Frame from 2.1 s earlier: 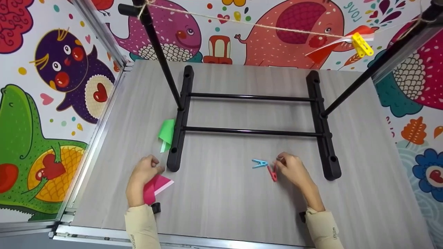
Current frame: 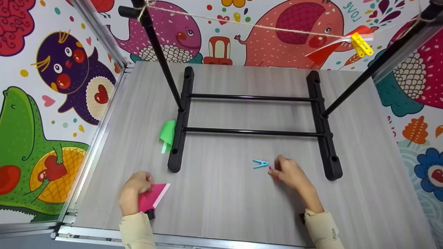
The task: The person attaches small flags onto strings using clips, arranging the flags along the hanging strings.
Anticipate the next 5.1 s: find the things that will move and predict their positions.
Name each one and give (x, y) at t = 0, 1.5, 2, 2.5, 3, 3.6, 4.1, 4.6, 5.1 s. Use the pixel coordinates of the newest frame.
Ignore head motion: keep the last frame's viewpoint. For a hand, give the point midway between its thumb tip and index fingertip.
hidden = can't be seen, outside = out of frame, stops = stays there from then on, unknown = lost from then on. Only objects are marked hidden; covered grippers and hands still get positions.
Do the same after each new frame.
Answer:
pink triangular flag: hidden (165, 138) (177, 129) (188, 118) (199, 114) (219, 108) (227, 105) (231, 99) (236, 94)
red clothespin: (273, 174) (285, 158) (287, 152) (287, 148) (292, 136) (302, 125) (306, 117) (307, 111) (306, 111)
right hand: (273, 172) (285, 162) (286, 156) (287, 150) (292, 142) (305, 131) (311, 123) (313, 117) (312, 115)

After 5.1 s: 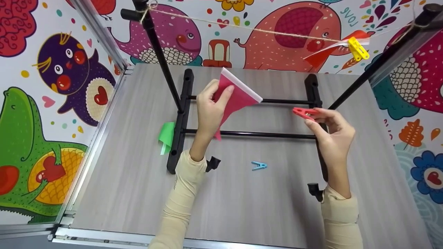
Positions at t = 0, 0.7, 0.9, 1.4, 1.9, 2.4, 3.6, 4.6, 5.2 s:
pink triangular flag: (236, 96) (239, 94) (242, 93) (251, 83) (260, 78) (267, 71) (280, 64) (282, 61) (282, 60)
red clothespin: (305, 113) (305, 111) (308, 108) (312, 101) (316, 100) (318, 93) (326, 51) (320, 35) (316, 34)
left hand: (232, 90) (234, 85) (236, 83) (243, 73) (250, 65) (257, 58) (268, 51) (269, 48) (270, 48)
right hand: (310, 117) (311, 115) (313, 112) (320, 107) (326, 105) (329, 97) (342, 54) (332, 33) (331, 30)

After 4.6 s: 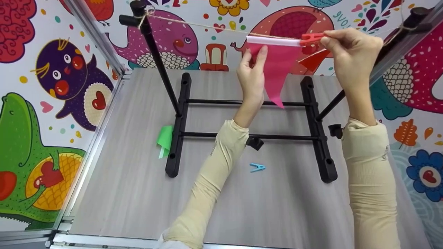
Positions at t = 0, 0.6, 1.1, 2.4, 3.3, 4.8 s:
red clothespin: (313, 39) (310, 38) (309, 38) (304, 41) (302, 37) hidden
left hand: (264, 52) (266, 51) (268, 49) (267, 50) (265, 52) (241, 79)
right hand: (325, 36) (323, 33) (322, 33) (312, 35) (315, 27) (300, 77)

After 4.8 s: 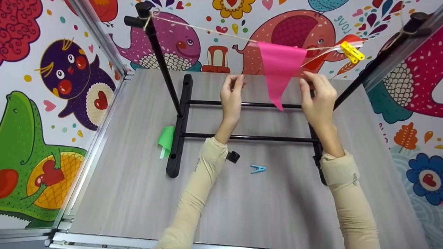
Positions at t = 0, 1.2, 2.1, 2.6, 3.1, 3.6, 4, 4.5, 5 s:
left hand: (242, 81) (219, 113) (184, 122) (164, 130) (165, 137) (161, 144) (158, 148) (161, 151) (157, 151)
right hand: (302, 79) (291, 110) (272, 138) (269, 145) (262, 157) (260, 164) (255, 168) (251, 174) (249, 176)

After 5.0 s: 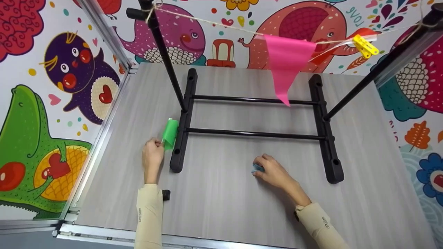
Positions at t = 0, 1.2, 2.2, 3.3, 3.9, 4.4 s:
green triangular flag: (170, 133) (182, 119) (197, 113) (200, 120) (198, 121) (201, 118)
blue clothespin: (258, 168) (268, 154) (276, 142) (280, 131) (291, 120) (297, 110)
left hand: (161, 146) (168, 125) (184, 119) (182, 116) (181, 113) (181, 109)
right hand: (253, 173) (265, 153) (273, 146) (283, 134) (297, 123) (305, 114)

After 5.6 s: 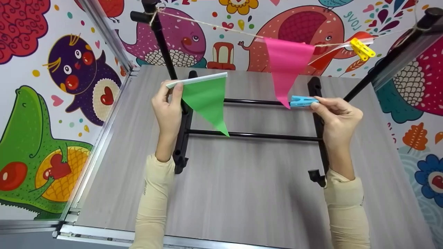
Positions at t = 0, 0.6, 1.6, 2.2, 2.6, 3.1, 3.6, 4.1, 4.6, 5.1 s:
green triangular flag: (208, 98) (211, 92) (215, 78) (219, 66) (219, 60) (219, 55) (223, 52) (225, 51) (225, 51) (226, 55)
blue clothespin: (304, 102) (309, 95) (307, 82) (304, 75) (299, 58) (289, 45) (278, 35) (268, 26) (260, 24) (254, 26)
left hand: (182, 87) (183, 79) (189, 62) (192, 48) (193, 39) (194, 34) (199, 31) (201, 27) (203, 28) (207, 30)
right hand: (314, 102) (321, 95) (321, 80) (317, 73) (312, 56) (300, 44) (289, 32) (277, 22) (269, 18) (261, 20)

